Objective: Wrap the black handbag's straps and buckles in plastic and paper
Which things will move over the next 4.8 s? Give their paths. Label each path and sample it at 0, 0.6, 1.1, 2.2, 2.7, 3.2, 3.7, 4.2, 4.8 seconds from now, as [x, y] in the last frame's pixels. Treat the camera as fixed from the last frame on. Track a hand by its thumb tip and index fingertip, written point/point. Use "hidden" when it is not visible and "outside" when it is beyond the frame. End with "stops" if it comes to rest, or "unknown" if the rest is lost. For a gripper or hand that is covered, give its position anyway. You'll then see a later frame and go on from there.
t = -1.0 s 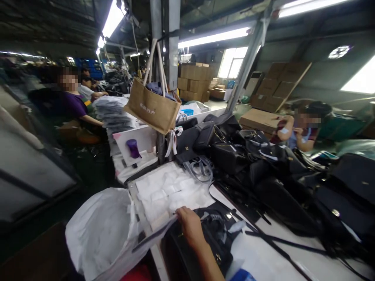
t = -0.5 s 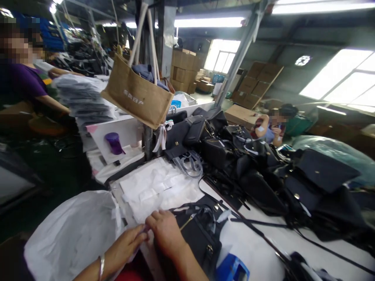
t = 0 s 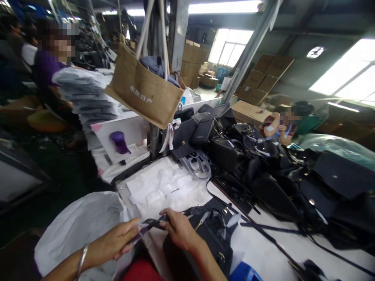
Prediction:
black handbag with gold buckles: [202, 242] [197, 246] [201, 255] [198, 254] [196, 256] [201, 253] [202, 247] stops
strap in clear plastic sleeve: [141, 230] [142, 244] [155, 267] [169, 275] [159, 255] [168, 255] [166, 257] [172, 254] [168, 258]
left hand: [142, 227]/[142, 234] [146, 235]/[156, 235] [160, 250]/[165, 265] [177, 256]/outside [167, 235]/[164, 247] [172, 235]/[172, 249] [175, 237]/[176, 247] [180, 237]/[176, 242] [175, 238]/[173, 245]
right hand: [163, 225]/[161, 216] [168, 237]/[169, 232] [175, 247]/[173, 247] [183, 232]/[183, 231] [186, 252]/[185, 237] [176, 259]/[183, 237] [188, 257]/[185, 241] [184, 251]/[181, 252] [180, 243]/[179, 245]

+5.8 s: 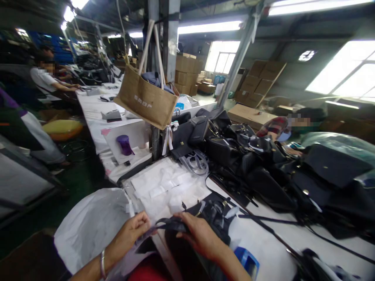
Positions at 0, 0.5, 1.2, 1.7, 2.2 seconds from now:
black handbag with gold buckles: [199, 238] [199, 258] [198, 248] [198, 234] [205, 223]
strap in clear plastic sleeve: [146, 236] [148, 261] [163, 235] [166, 225] [169, 218]
left hand: [154, 223]/[151, 230] [158, 242]/[158, 248] [160, 229]/[162, 236] [169, 217]/[168, 225] [168, 211]/[166, 218]
right hand: [180, 236]/[174, 219] [163, 239]/[169, 238] [176, 235]/[178, 230] [175, 225]/[172, 224] [184, 222]/[181, 218]

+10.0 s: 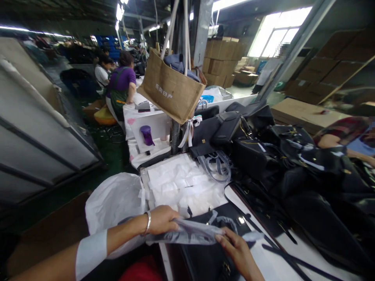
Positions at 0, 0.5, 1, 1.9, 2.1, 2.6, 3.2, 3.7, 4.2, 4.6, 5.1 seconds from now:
black handbag with gold buckles: [208, 248] [208, 248] [208, 248] [208, 248] [208, 248] [208, 248] [208, 248] [209, 250] [212, 243] [211, 241] [208, 243]
strap in clear plastic sleeve: [187, 233] [146, 258] [154, 259] [183, 236] [189, 232] [198, 229] [204, 223] [209, 221] [217, 222] [219, 215] [219, 214]
left hand: [178, 229]/[173, 229] [110, 280]/outside [130, 271]/[132, 264] [197, 235]/[193, 231] [201, 232]/[195, 232] [203, 223]/[200, 228] [203, 215]/[202, 220] [208, 215]/[206, 219] [213, 215]/[212, 219] [217, 209]/[214, 213] [217, 208]/[215, 211]
right hand: [219, 235]/[218, 242] [209, 239]/[211, 245] [202, 245]/[204, 249] [213, 239]/[211, 226] [210, 236]/[209, 214] [209, 231]/[209, 233] [216, 228]/[211, 222] [217, 228]/[215, 220] [224, 228]/[223, 222] [226, 214]/[224, 215] [226, 216]/[225, 217]

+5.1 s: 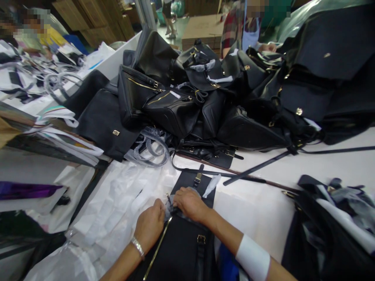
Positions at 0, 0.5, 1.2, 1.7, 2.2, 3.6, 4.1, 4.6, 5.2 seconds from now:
black handbag with gold buckles: [179, 238] [179, 236] [179, 239] [179, 239] [178, 241] [177, 237] [183, 210] [187, 197] [181, 223]
strap in clear plastic sleeve: [168, 209] [172, 208] [181, 204] [181, 206] [185, 205] [166, 227] [168, 227] [151, 152] [176, 140]
left hand: [162, 207]/[162, 211] [168, 205]/[168, 205] [175, 201]/[177, 201] [176, 201]/[177, 202] [181, 202]/[181, 201] [185, 213]/[183, 198] unknown
right hand: [176, 204]/[177, 204] [177, 205]/[176, 206] [184, 201]/[182, 203] [184, 209]/[184, 209] [188, 209]/[189, 207] [183, 219]/[177, 210] [185, 217]/[182, 216] [188, 210]/[185, 209] [189, 206]/[189, 208]

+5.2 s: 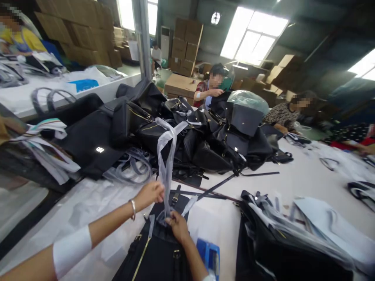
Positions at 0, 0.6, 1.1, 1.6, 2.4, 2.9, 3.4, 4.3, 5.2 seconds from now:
black handbag with gold buckles: [157, 246] [154, 255] [156, 258] [153, 259] [156, 256] [156, 258] [155, 259] [156, 257] [156, 254]
strap in clear plastic sleeve: [166, 160] [173, 161] [176, 159] [176, 160] [177, 160] stops
left hand: [166, 183]/[166, 189] [163, 198]/[165, 203] [160, 221]/[169, 206] [175, 208]/[175, 213] [174, 216]/[175, 219] [172, 217]/[174, 218] [169, 219]/[169, 220] [177, 207]/[178, 211] [176, 208]/[176, 200]
right hand: [169, 220]/[169, 222] [179, 216]/[181, 214] [174, 215]/[175, 214] [174, 219]/[172, 221] [181, 205]/[181, 209] [178, 213]/[179, 216] [178, 216]/[177, 222] [180, 210]/[179, 213] [177, 207]/[174, 209]

